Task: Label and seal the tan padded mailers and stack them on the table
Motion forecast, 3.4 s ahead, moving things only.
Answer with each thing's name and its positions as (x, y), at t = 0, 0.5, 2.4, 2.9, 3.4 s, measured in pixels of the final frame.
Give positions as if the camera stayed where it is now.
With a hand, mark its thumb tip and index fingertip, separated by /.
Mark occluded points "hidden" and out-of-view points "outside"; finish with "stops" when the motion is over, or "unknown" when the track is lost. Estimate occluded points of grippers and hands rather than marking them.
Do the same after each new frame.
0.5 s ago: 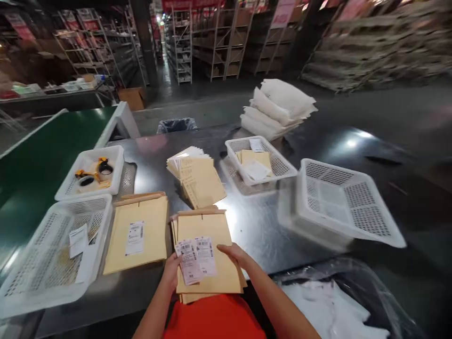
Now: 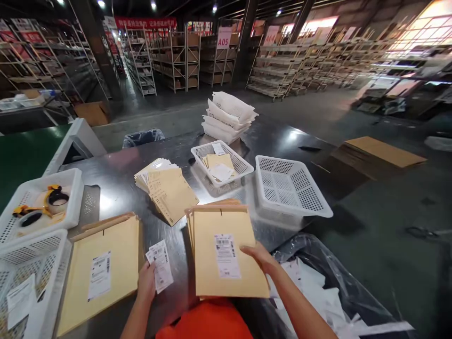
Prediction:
white shipping labels: (160, 265) (158, 251) stops
thick stack of labeled tan padded mailers: (225, 251) (238, 241) (214, 230) stops
stack of labeled tan padded mailers: (101, 270) (101, 270) (101, 270) (100, 264) (112, 260)
left hand: (157, 261)/(158, 260) (183, 241)/(180, 237) outside (81, 299)/(68, 295) (89, 284)/(84, 276)
right hand: (240, 248)/(236, 240) (254, 244)/(250, 241) unknown

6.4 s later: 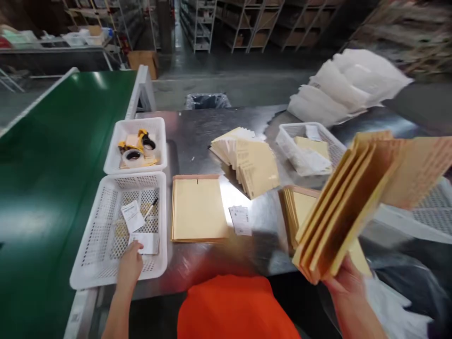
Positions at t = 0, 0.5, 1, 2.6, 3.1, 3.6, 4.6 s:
stack of labeled tan padded mailers: hidden (244, 231) (223, 235) (256, 242) (223, 243) (230, 242) (234, 244)
small bunch of tan padded mailers: hidden hidden hidden hidden (290, 234) (292, 232) (294, 224)
left hand: (141, 249)/(144, 246) (227, 233)/(224, 227) (202, 245)/(198, 235) (220, 240)/(221, 238) (198, 241)/(200, 235) (203, 238)/(204, 232) (207, 237)/(205, 229)

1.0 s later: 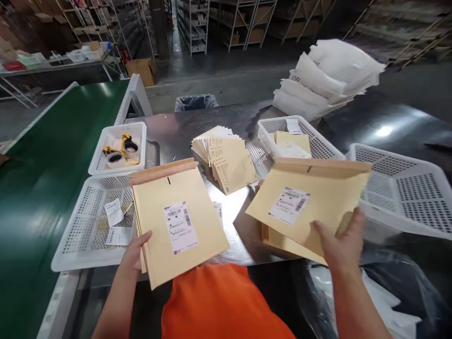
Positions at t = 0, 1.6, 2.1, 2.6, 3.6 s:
stack of labeled tan padded mailers: (178, 224) (209, 230) (175, 230) (182, 230) (183, 230)
small bunch of tan padded mailers: hidden hidden (246, 223) (244, 220) (251, 214)
left hand: (156, 232)/(158, 225) (170, 227)/(173, 226) (151, 228)/(158, 225) (156, 226)/(162, 222) (158, 225)/(160, 219)

